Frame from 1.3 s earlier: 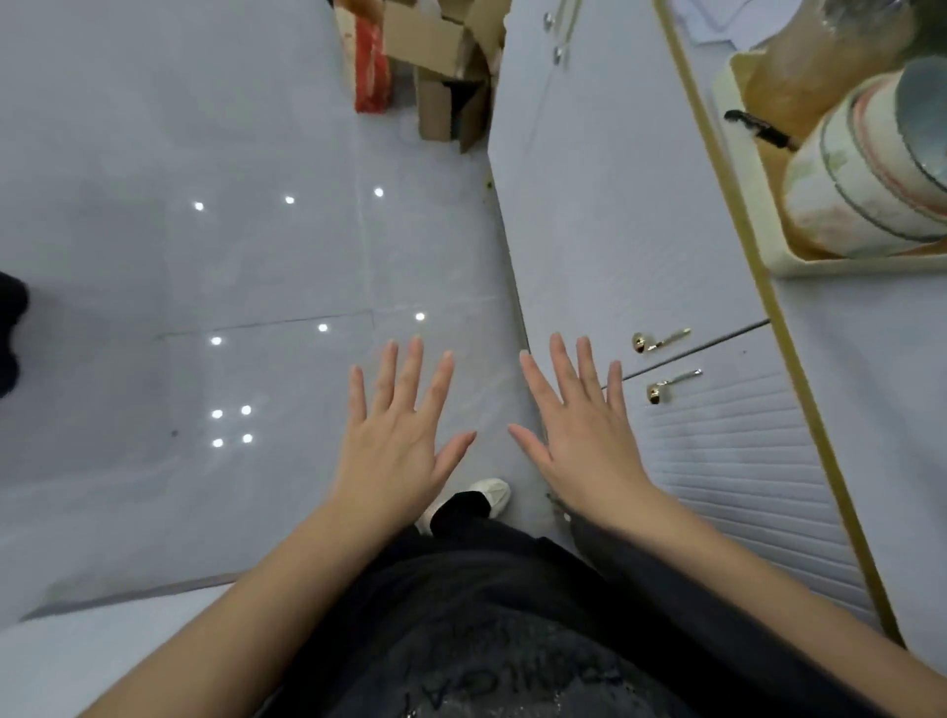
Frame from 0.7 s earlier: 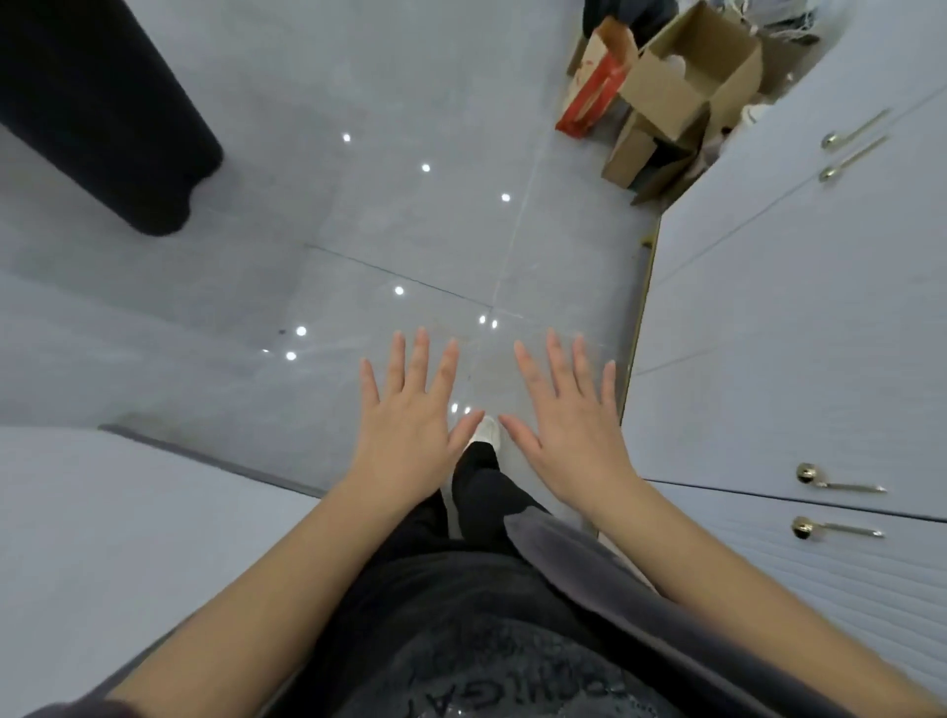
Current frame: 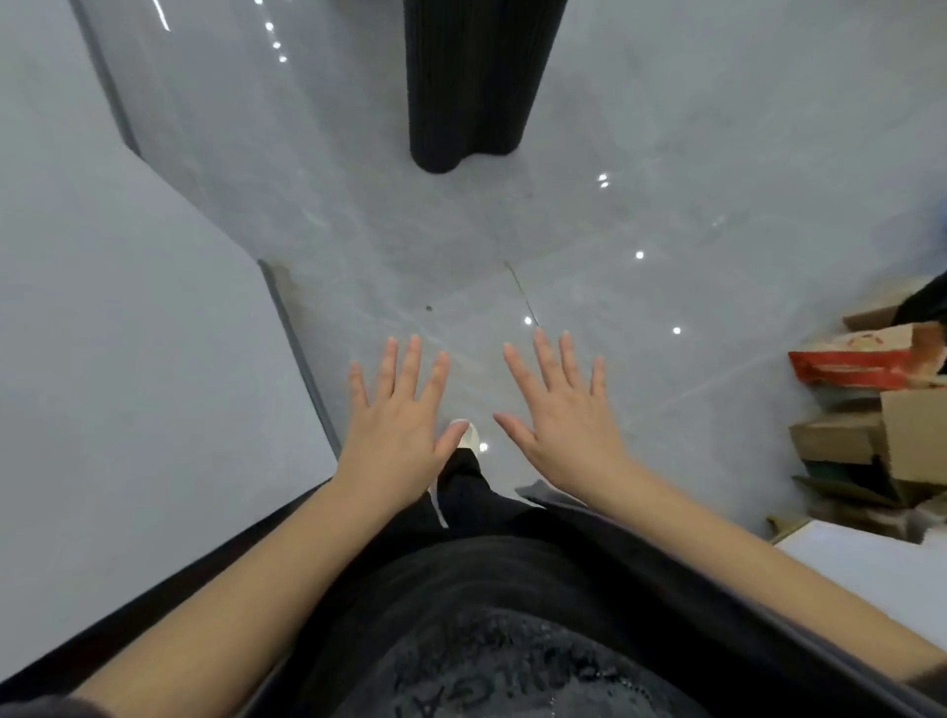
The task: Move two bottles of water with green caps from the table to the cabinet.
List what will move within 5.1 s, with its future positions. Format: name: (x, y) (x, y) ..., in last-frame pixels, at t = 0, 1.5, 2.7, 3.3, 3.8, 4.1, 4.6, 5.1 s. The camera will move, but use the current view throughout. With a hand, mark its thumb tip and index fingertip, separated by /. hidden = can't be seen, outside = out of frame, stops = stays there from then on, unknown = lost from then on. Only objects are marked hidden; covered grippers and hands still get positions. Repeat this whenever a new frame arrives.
left hand: (465, 414)/(441, 343) outside outside outside outside outside outside outside
right hand: (497, 409)/(511, 339) outside outside outside outside outside outside outside

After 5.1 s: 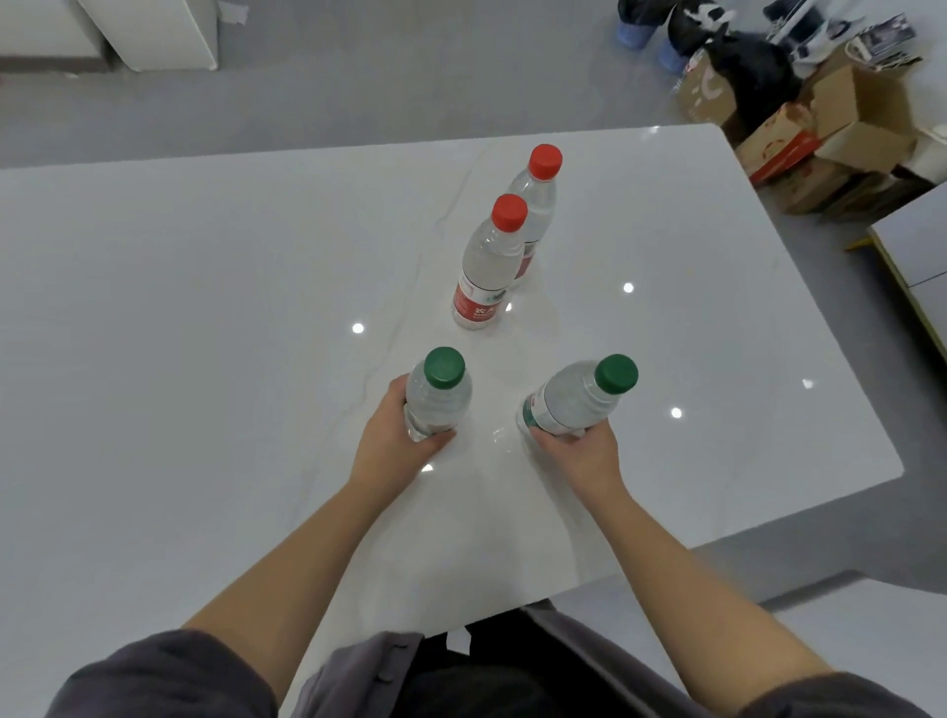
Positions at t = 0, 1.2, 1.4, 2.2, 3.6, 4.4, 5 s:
green-capped water bottle: (438, 395) (752, 494) (870, 597) outside hidden hidden outside
green-capped water bottle: (574, 398) (869, 582) outside hidden hidden hidden outside
left hand: (455, 427)/(426, 383) (744, 554)/(752, 500) (860, 675)/(875, 613) outside unknown
right hand: (528, 427)/(552, 399) (756, 562)/(821, 559) (862, 677)/outside outside unknown

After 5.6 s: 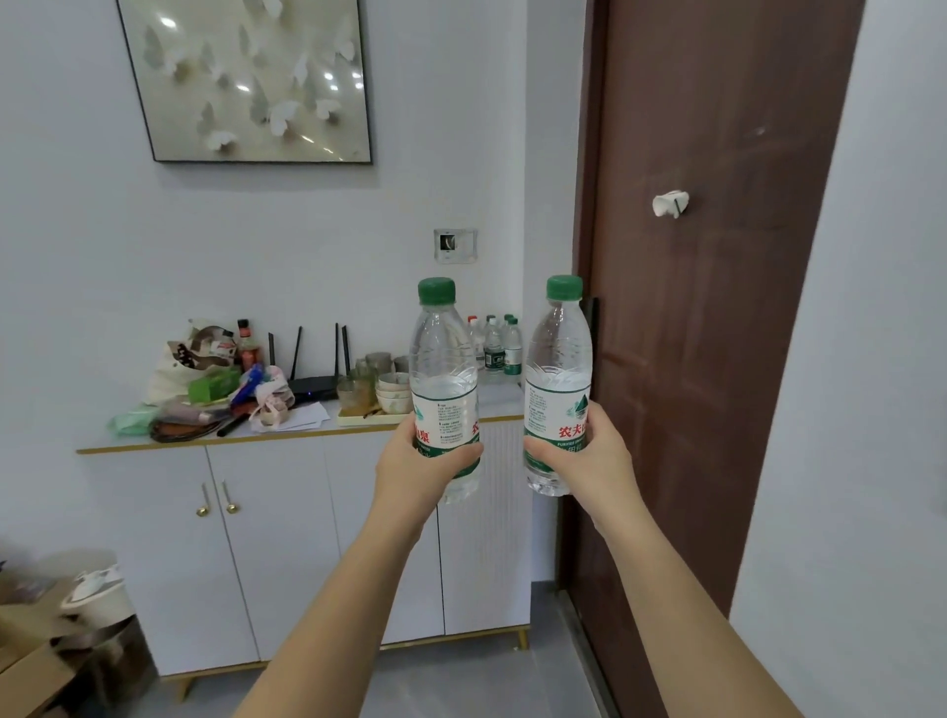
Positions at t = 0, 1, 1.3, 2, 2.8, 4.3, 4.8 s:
green-capped water bottle: (444, 388) (474, 333) (475, 322) (485, 351) (491, 358) stops
green-capped water bottle: (558, 385) (533, 341) (520, 330) (514, 360) (517, 369) stops
left hand: (483, 446)/(453, 410) (492, 362)/(481, 346) (488, 348)/(478, 336) (496, 370)/(487, 363) (499, 382)/(492, 370) (505, 379)/(492, 374) (489, 399)/(472, 400)
right hand: (524, 442)/(552, 401) (514, 365)/(529, 344) (501, 349)/(515, 334) (501, 372)/(511, 361) (505, 381)/(513, 365) (512, 381)/(520, 367) (510, 395)/(519, 380)

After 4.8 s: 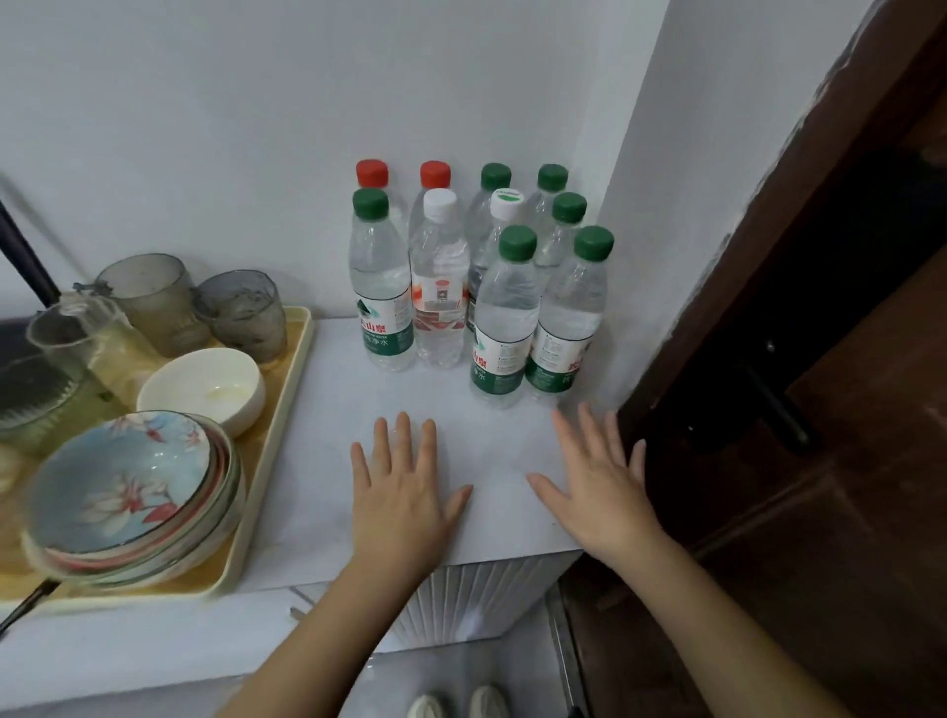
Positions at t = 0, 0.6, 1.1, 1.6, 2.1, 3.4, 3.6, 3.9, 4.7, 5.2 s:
left hand: (465, 483)/(419, 444) (410, 704)/(322, 686) outside outside unknown
right hand: (529, 466)/(557, 400) (418, 678)/(379, 572) outside outside unknown

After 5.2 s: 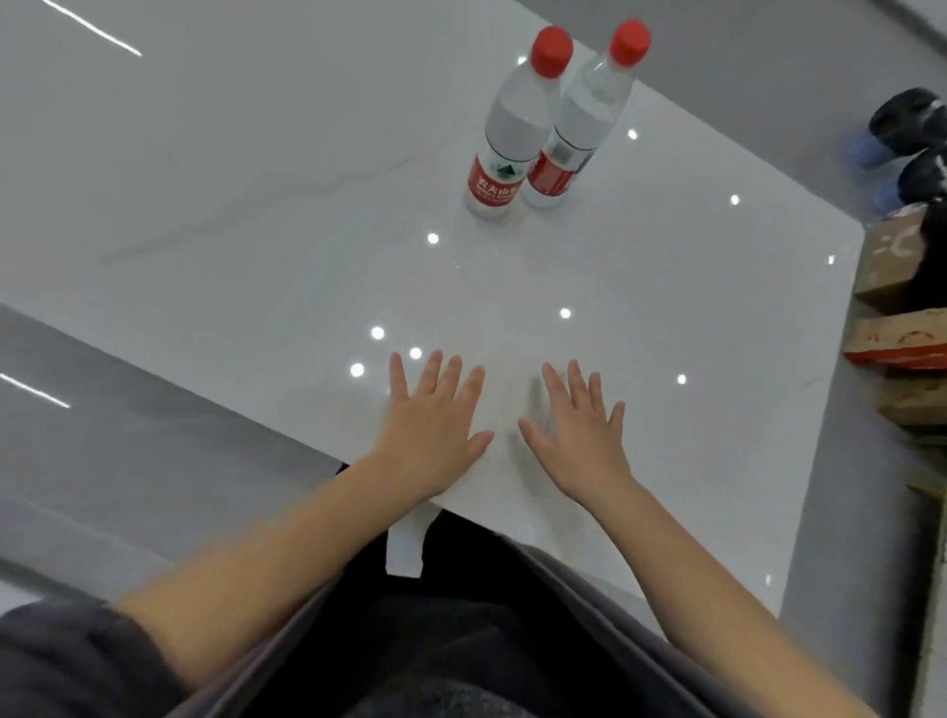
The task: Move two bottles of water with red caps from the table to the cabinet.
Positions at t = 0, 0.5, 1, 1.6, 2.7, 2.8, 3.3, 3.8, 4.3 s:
red-capped water bottle: (515, 127) (515, 127) (518, 151) (484, 234) (522, 346) (544, 373) (649, 520) outside hidden
red-capped water bottle: (583, 118) (583, 118) (594, 128) (566, 283) (592, 453) (611, 491) (708, 675) outside hidden
left hand: (492, 420)/(477, 353) (472, 276)/(451, 206) (509, 196)/(502, 147) (474, 270)/(475, 232) (499, 392)/(518, 350) (517, 426)/(538, 380) (599, 569)/(637, 533) outside outside
right hand: (524, 413)/(552, 360) (525, 272)/(581, 232) (523, 159)/(569, 147) (508, 284)/(537, 286) (526, 435)/(575, 434) (543, 470)/(601, 471) (612, 625)/(670, 638) outside outside

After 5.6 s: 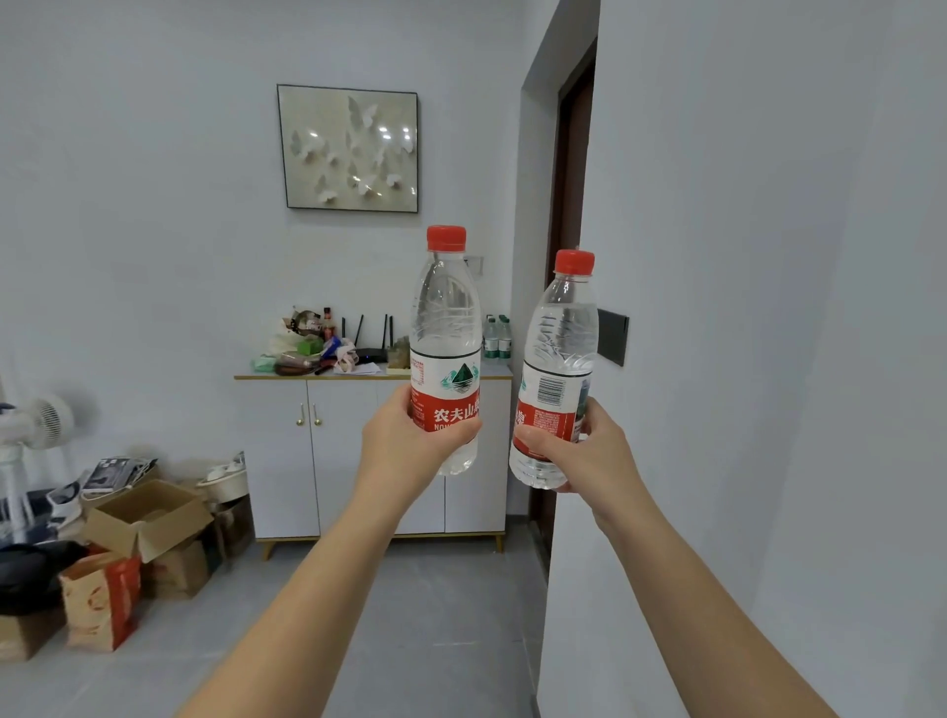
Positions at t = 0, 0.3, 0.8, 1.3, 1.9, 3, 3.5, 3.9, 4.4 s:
red-capped water bottle: (445, 351) (448, 347) (448, 323) (455, 317) (449, 305) (461, 332) (461, 343) stops
red-capped water bottle: (556, 370) (535, 357) (516, 329) (501, 326) (484, 309) (484, 332) (482, 345) stops
left hand: (480, 420)/(439, 379) (475, 398)/(444, 368) (469, 360)/(448, 343) (472, 345)/(456, 331) (460, 329)/(449, 317) (470, 345)/(459, 339) (469, 354)/(461, 349) stops
right hand: (518, 425)/(551, 390) (506, 395)/(534, 370) (496, 358)/(515, 341) (486, 349)/(502, 334) (470, 329)/(482, 318) (474, 344)/(483, 338) (472, 357)/(481, 352) stops

